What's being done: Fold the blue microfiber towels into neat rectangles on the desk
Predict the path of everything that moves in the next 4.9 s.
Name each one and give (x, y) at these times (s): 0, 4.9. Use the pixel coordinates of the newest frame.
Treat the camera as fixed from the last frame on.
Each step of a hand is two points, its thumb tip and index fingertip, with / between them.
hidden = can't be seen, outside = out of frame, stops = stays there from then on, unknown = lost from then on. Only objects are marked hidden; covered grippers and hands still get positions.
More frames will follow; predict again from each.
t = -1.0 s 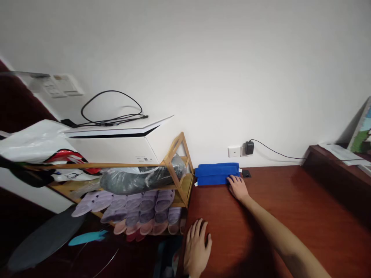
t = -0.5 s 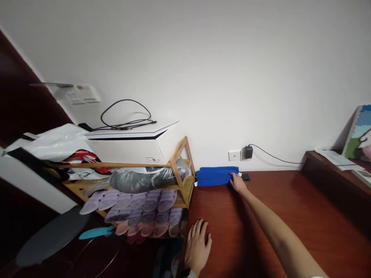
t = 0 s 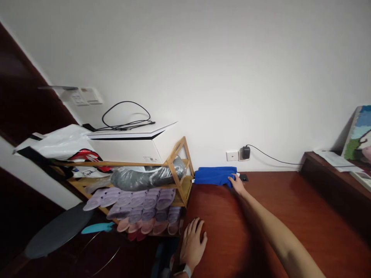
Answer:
blue microfiber towel: (214, 176) outside
left hand: (202, 233)/(204, 221) (176, 243)/(174, 230)
right hand: (228, 176)/(229, 174) outside

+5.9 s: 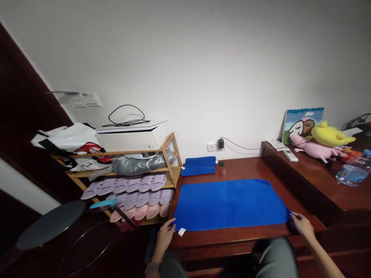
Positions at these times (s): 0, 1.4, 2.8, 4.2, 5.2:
blue microfiber towel: (230, 204) (231, 214) (228, 211) stops
left hand: (177, 223)/(177, 220) (164, 245)/(167, 238) (190, 196)/(189, 188) (189, 197)/(186, 188) (189, 193)/(187, 186)

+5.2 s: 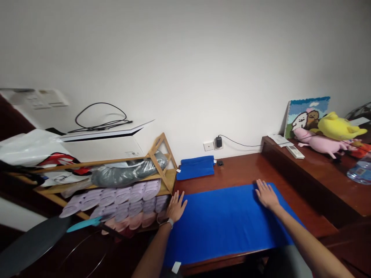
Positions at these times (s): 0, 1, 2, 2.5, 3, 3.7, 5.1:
left hand: (187, 200)/(184, 192) (190, 229)/(188, 215) (183, 208)/(183, 201) (187, 205)/(186, 195) stops
right hand: (257, 191)/(257, 183) (243, 220)/(241, 207) (275, 214)/(272, 202) (201, 205)/(201, 195) (271, 192)/(273, 184) (250, 187)/(249, 181) (264, 190)/(266, 182)

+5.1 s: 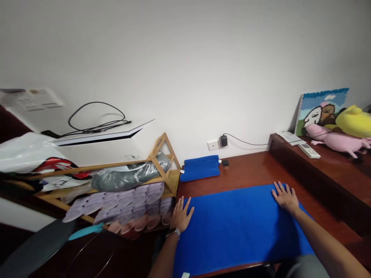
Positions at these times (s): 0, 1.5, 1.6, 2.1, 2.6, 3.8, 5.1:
right hand: (274, 191)/(275, 183) (277, 190)/(280, 183) (270, 189)/(271, 181) (210, 209)/(210, 197) (275, 192)/(278, 184) (214, 205)/(214, 194) (220, 197)/(219, 188)

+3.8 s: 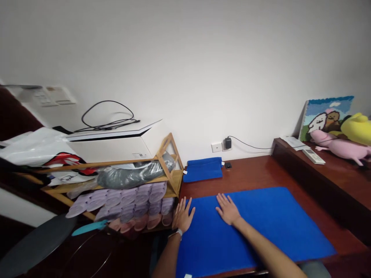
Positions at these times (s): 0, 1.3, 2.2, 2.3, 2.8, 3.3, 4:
left hand: (193, 208)/(191, 197) (193, 207)/(189, 197) (193, 206)/(188, 197) (192, 205)/(188, 196) (199, 247)/(199, 229) (199, 244)/(198, 228) (193, 224)/(192, 213)
right hand: (217, 207)/(217, 196) (223, 199)/(223, 190) (280, 193)/(282, 186) (279, 192)/(282, 187) (208, 243)/(206, 225) (285, 233)/(280, 217) (288, 220)/(284, 205)

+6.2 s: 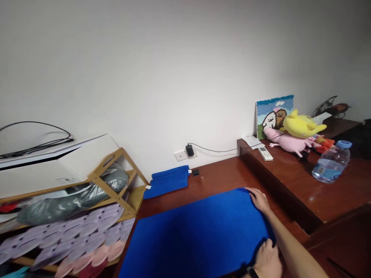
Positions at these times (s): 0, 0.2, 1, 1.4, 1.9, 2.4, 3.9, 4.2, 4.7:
blue microfiber towel: (198, 236) (198, 236) outside outside (142, 277) outside outside outside outside
left hand: (280, 260)/(293, 249) (278, 259)/(281, 241) (196, 262)/(199, 257) outside outside outside (72, 237)/(92, 215) (93, 206)/(106, 191) (90, 213)/(105, 198)

